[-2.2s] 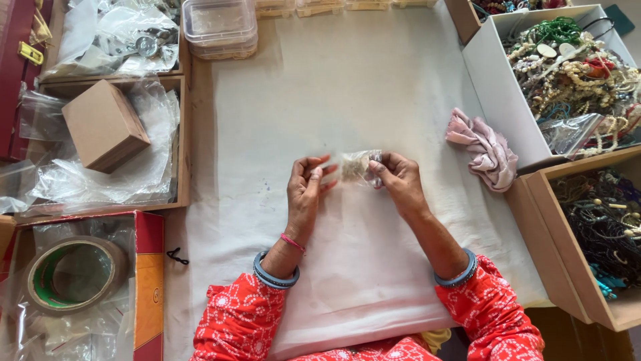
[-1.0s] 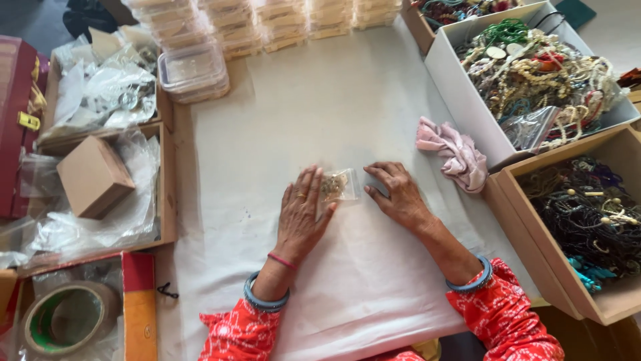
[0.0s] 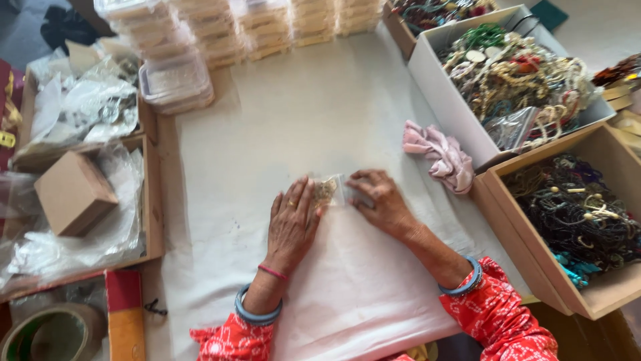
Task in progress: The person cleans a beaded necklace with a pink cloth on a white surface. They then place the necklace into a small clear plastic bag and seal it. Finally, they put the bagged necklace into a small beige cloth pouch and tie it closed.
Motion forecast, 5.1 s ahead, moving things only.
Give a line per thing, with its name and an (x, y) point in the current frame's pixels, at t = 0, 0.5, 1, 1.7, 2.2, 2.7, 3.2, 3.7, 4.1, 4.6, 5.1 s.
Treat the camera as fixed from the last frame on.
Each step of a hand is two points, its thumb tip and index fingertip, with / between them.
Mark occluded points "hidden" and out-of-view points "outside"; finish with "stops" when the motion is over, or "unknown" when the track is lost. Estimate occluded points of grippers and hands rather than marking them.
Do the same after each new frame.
small clear plastic bag with beaded necklace: (327, 191) (329, 194) (329, 191) (342, 182) (347, 178) stops
left hand: (319, 213)/(313, 183) (314, 203)/(300, 177) (319, 207)/(306, 180) (320, 212)/(308, 182) stops
right hand: (351, 206)/(346, 188) (352, 199)/(355, 178) (347, 197)/(345, 175) (356, 182)/(351, 162) (360, 175)/(362, 151) (374, 162)/(399, 131) (354, 175)/(363, 148) (355, 176)/(361, 150) (357, 175)/(364, 150) (413, 168)/(420, 143) (399, 178)/(409, 152)

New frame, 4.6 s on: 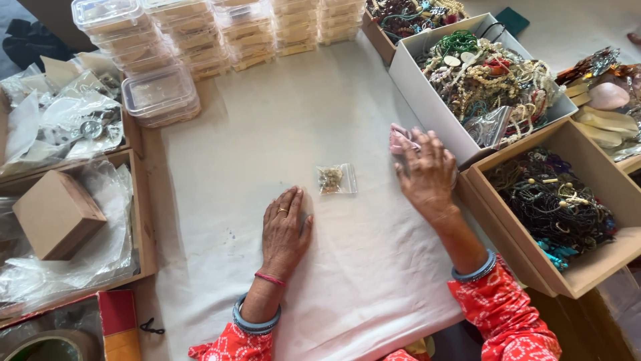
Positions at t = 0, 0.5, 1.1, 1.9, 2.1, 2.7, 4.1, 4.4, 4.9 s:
small clear plastic bag with beaded necklace: (335, 179) (335, 179) (323, 172) stops
left hand: (309, 218)/(298, 189) (309, 218)/(298, 189) (303, 229)/(293, 200) (205, 292)/(177, 268) (227, 289)/(199, 263) (209, 321)/(178, 296) outside outside outside
right hand: (398, 166)/(402, 142) (386, 177)/(393, 152) (329, 185)/(331, 161) (337, 185)/(342, 162) (333, 187)/(338, 164) (353, 175)/(356, 158) stops

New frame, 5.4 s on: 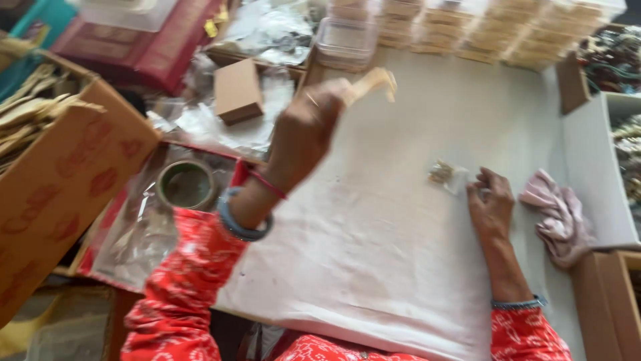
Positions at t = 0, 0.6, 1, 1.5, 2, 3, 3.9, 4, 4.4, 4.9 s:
small clear plastic bag with beaded necklace: (446, 176) (446, 176) (446, 176) (446, 176) (446, 176) (444, 163) (460, 164) (457, 165) (456, 165) (447, 168)
small beige drawstring cloth pouch: (363, 86) (368, 160) (375, 158) (383, 155) (398, 179) (392, 174) stops
left hand: (338, 102)/(344, 91) (399, 192)/(386, 179) (394, 169)/(390, 172) (397, 169)/(394, 170) (396, 214)/(408, 149) (407, 205)/(405, 144) stops
right hand: (471, 185)/(483, 169) (464, 177)/(473, 164) (414, 191)/(411, 180) (397, 198)/(397, 182) (403, 203)/(402, 202) (447, 174)/(463, 154) (465, 162)/(475, 152) (470, 160)/(476, 152) (457, 166)/(463, 163) (447, 171)/(450, 158)

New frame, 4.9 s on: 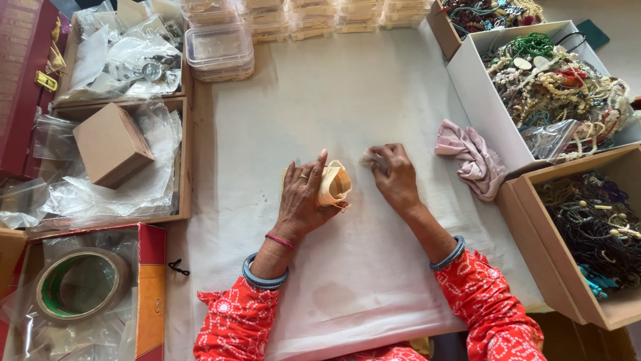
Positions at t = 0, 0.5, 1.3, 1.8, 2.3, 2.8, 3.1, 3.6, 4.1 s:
small clear plastic bag with beaded necklace: (373, 160) (342, 186) hidden hidden hidden hidden hidden hidden hidden
small beige drawstring cloth pouch: (322, 185) (320, 184) (310, 189) (310, 183) (305, 199) (329, 187) (334, 187) (356, 209) (339, 189)
left hand: (349, 208)/(323, 150) (347, 206)/(319, 149) (337, 208)/(337, 159) (339, 185)/(334, 186) (347, 191)/(341, 194) (305, 164)/(305, 156) (281, 163)/(283, 151) (327, 189)/(337, 173) (337, 193)/(344, 186)
right hand: (373, 162)/(372, 149) (346, 188)/(348, 177) (344, 189)/(338, 171) (341, 189)/(345, 183) (343, 199)/(337, 197) (356, 187)/(346, 190) (372, 178)/(357, 185) (381, 199)/(377, 194) (368, 176)/(368, 153)

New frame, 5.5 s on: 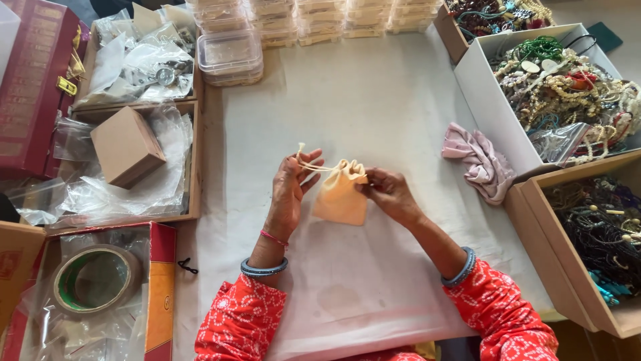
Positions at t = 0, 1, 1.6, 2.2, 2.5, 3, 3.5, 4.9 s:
small beige drawstring cloth pouch: (342, 195) (351, 197) (354, 187) (361, 181) (357, 180) (355, 194) (356, 193) (379, 160)
left hand: (293, 160)/(306, 158) (345, 190)/(319, 149) (329, 181)/(329, 172) (358, 201)/(358, 185) (361, 203)/(359, 180) (339, 198)/(339, 187) (344, 195)/(347, 182) (365, 162)/(360, 134)
right hand: (359, 186)/(354, 173) (378, 188)/(357, 175) (370, 200)/(369, 187) (387, 166)/(389, 158) (369, 171)/(370, 151) (379, 189)/(362, 181) (370, 174)/(366, 164) (386, 164)/(401, 143)

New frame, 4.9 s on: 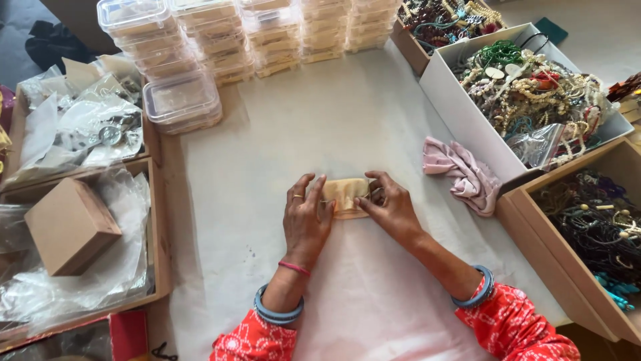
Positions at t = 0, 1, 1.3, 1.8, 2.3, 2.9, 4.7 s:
small beige drawstring cloth pouch: (347, 198) (345, 200) (341, 200) (343, 200) (328, 194) (325, 209) hidden
left hand: (333, 203)/(322, 175) (330, 205)/(327, 187) (331, 205)/(320, 181) (329, 205)/(315, 180) (326, 200)/(314, 175) (272, 330)/(263, 303) outside
right hand: (355, 201)/(366, 175) (336, 230)/(336, 188) (350, 200)/(339, 190) (352, 200)/(355, 173) (353, 206)/(326, 191) (341, 208)/(322, 204) unknown

